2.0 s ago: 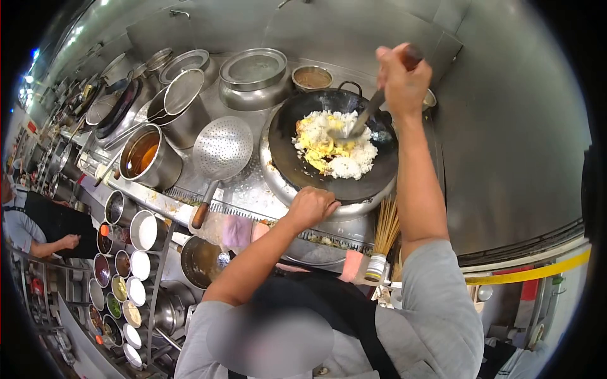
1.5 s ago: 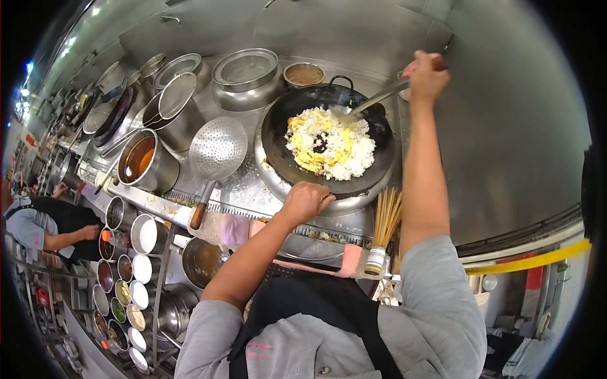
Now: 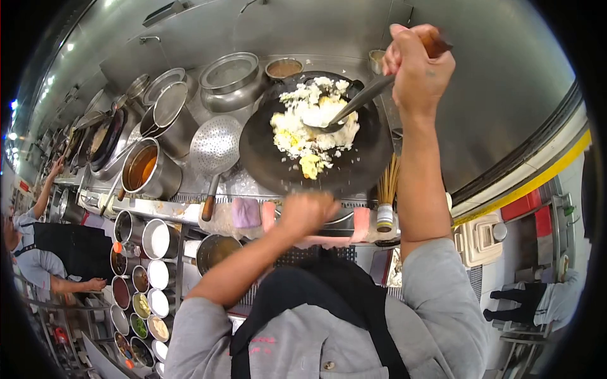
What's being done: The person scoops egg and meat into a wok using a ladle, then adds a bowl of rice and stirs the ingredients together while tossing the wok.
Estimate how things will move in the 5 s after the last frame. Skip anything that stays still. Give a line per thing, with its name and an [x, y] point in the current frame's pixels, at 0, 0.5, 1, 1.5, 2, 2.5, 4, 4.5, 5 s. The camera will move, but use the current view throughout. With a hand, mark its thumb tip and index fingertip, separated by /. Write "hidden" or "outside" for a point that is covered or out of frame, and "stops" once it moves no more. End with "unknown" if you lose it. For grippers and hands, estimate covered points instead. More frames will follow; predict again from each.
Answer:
black wok with egg fried rice: [316, 138] [315, 128] [317, 122] [318, 113] stops
metal ladle with wooden handle: [368, 94] [351, 107] [348, 89] [344, 70] [359, 78] [330, 69] [362, 81] [347, 81] [328, 76]
left hand: [338, 204]/[323, 207] [339, 175]/[323, 179] [341, 178]/[329, 181] [335, 159]/[323, 161] stops
right hand: [389, 31]/[396, 50] [358, 50]/[365, 63] [354, 42]/[361, 55] [350, 30]/[360, 42] [361, 40]/[371, 49] [333, 27]/[340, 35] [375, 47]/[381, 54] [348, 49]/[358, 58] [318, 39]/[325, 46]

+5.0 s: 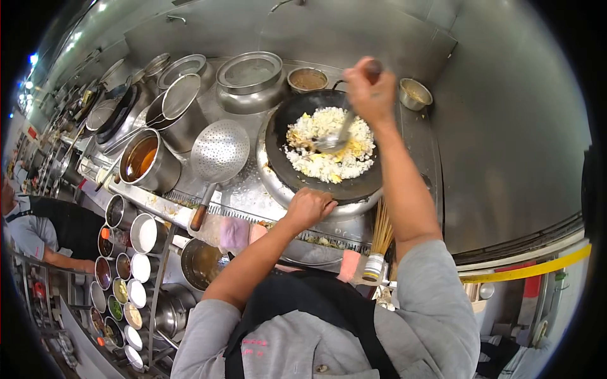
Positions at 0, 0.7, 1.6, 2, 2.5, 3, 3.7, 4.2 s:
black wok with egg fried rice: [330, 146] [325, 164] [318, 190] [320, 190] [321, 182] [321, 172] [329, 153] [327, 148]
metal ladle with wooden handle: [348, 119] [373, 142] [379, 170] [386, 178] [390, 191] [364, 167] [352, 140] [389, 153]
left hand: [336, 205]/[324, 204] [337, 228]/[326, 227] [321, 270]/[307, 267] [321, 271]/[305, 269] [330, 248]/[315, 246] [341, 221]/[322, 222] [336, 207]/[325, 206] [336, 205]/[324, 205]
right hand: [347, 71]/[353, 82] [396, 83]/[400, 101] [432, 116]/[431, 139] [433, 128]/[432, 148] [443, 129]/[444, 150] [395, 91]/[401, 105] [360, 94]/[367, 109] [408, 108]/[417, 124]

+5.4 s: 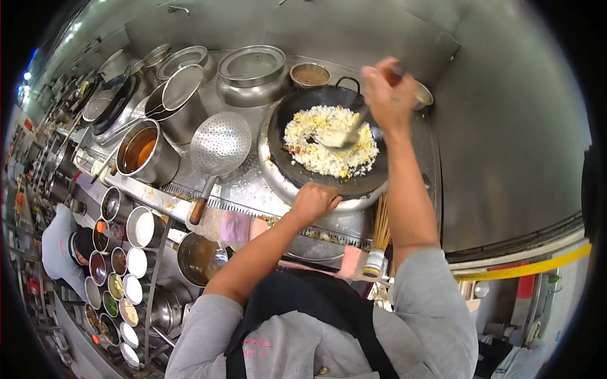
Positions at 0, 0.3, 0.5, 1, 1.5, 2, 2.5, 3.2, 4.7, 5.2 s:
black wok with egg fried rice: [332, 142] [333, 143] [334, 142] [334, 140] [333, 158] [332, 168] [326, 164] [328, 168] [323, 173] [329, 145]
metal ladle with wooden handle: [361, 117] [385, 116] [376, 114] [380, 105] [391, 128] [390, 177] [359, 160] [380, 177] [376, 124] [354, 123]
left hand: [339, 198]/[328, 198] [339, 199]/[329, 199] [341, 199]/[330, 198] [340, 199]/[328, 199] [351, 214]/[336, 213] [346, 218]/[330, 217] [334, 222]/[320, 222] [336, 224]/[318, 223] [334, 252]/[319, 251] [333, 199]/[322, 198]
right hand: [366, 69]/[372, 80] [423, 64]/[428, 78] [407, 68]/[412, 79] [400, 46]/[406, 56] [423, 56]/[431, 71] [438, 101]/[439, 129] [378, 109]/[381, 123] [419, 106]/[421, 127] [417, 44]/[426, 62] [372, 74]/[380, 87]

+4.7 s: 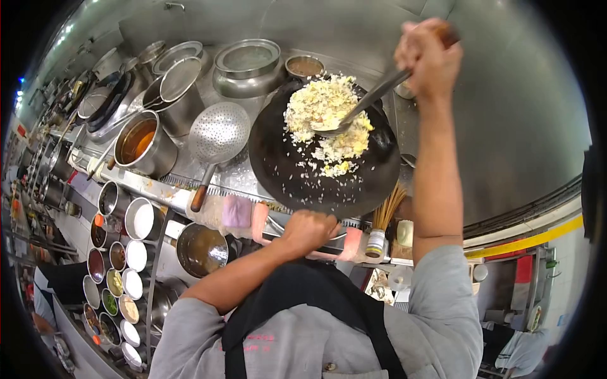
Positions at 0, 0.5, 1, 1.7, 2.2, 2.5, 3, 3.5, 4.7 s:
black wok with egg fried rice: [324, 151] [328, 127] [329, 124] [328, 124] [330, 124] [331, 123] [329, 123] [331, 122] [334, 121]
metal ladle with wooden handle: [377, 93] [353, 100] [381, 112] [359, 89] [362, 91] [374, 96] [389, 123] [368, 92] [389, 78]
left hand: [338, 227]/[324, 227] [333, 178]/[323, 178] stops
right hand: [409, 26]/[417, 40] [369, 56]/[376, 67] [404, 67]/[411, 78] [361, 38]/[370, 46] [374, 44]/[379, 53] [393, 55]/[401, 66] [418, 77]/[425, 88] [385, 46]/[393, 58] [425, 40]/[429, 48]

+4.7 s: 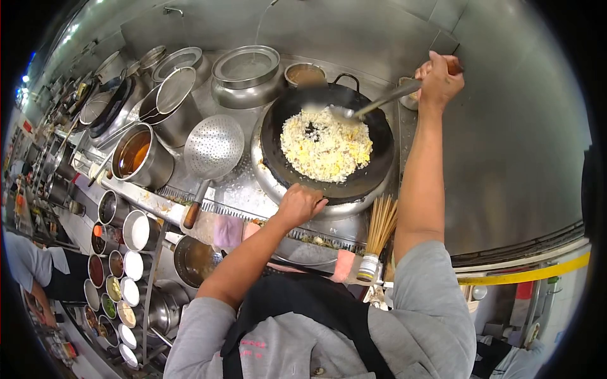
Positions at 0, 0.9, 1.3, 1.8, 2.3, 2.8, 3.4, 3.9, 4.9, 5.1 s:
black wok with egg fried rice: [327, 142] [318, 171] [311, 184] [314, 183] [327, 192] [342, 186] [336, 152] [331, 147] [326, 145] [326, 146]
metal ladle with wooden handle: [387, 98] [360, 181] [342, 193] [345, 182] [406, 187] [424, 193] [437, 138] [385, 126] [388, 146] [382, 147]
left hand: [325, 202]/[314, 203] [332, 224]/[318, 221] [327, 237]/[312, 236] [319, 247]/[308, 244] [332, 260]/[316, 259] [346, 250]/[327, 252] [337, 210]/[323, 210] [335, 206]/[323, 205] stops
right hand: [430, 53]/[435, 63] [400, 100]/[404, 119] [378, 112]/[382, 132] [379, 117]/[383, 135] [452, 127]/[451, 142] [464, 113]/[469, 131] [482, 64]/[490, 89] [407, 85]/[413, 94] [433, 107]/[439, 119] [414, 101]/[421, 112]

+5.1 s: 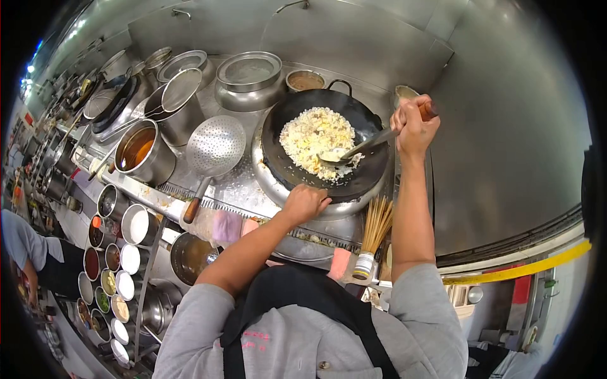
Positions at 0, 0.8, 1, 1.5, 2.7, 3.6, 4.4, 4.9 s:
black wok with egg fried rice: [324, 145] [323, 142] [323, 142] [322, 143] [321, 143] [328, 148] [330, 180] [323, 183]
metal ladle with wooden handle: [376, 140] [346, 96] [335, 106] [368, 115] [355, 99] [382, 135] [401, 155] [409, 189]
left hand: [330, 201]/[320, 201] [329, 201]/[319, 200] [329, 201]/[320, 199] [328, 202]/[319, 200] [328, 202]/[319, 200] [331, 202]/[321, 202] [338, 253]/[322, 252] [331, 252]/[312, 251]
right hand: [405, 98]/[411, 109] [351, 41]/[361, 51] [332, 52]/[338, 61] [388, 59]/[395, 68] [366, 46]/[373, 57] [409, 97]/[414, 107] [429, 107]/[432, 124] [472, 124]/[472, 151]

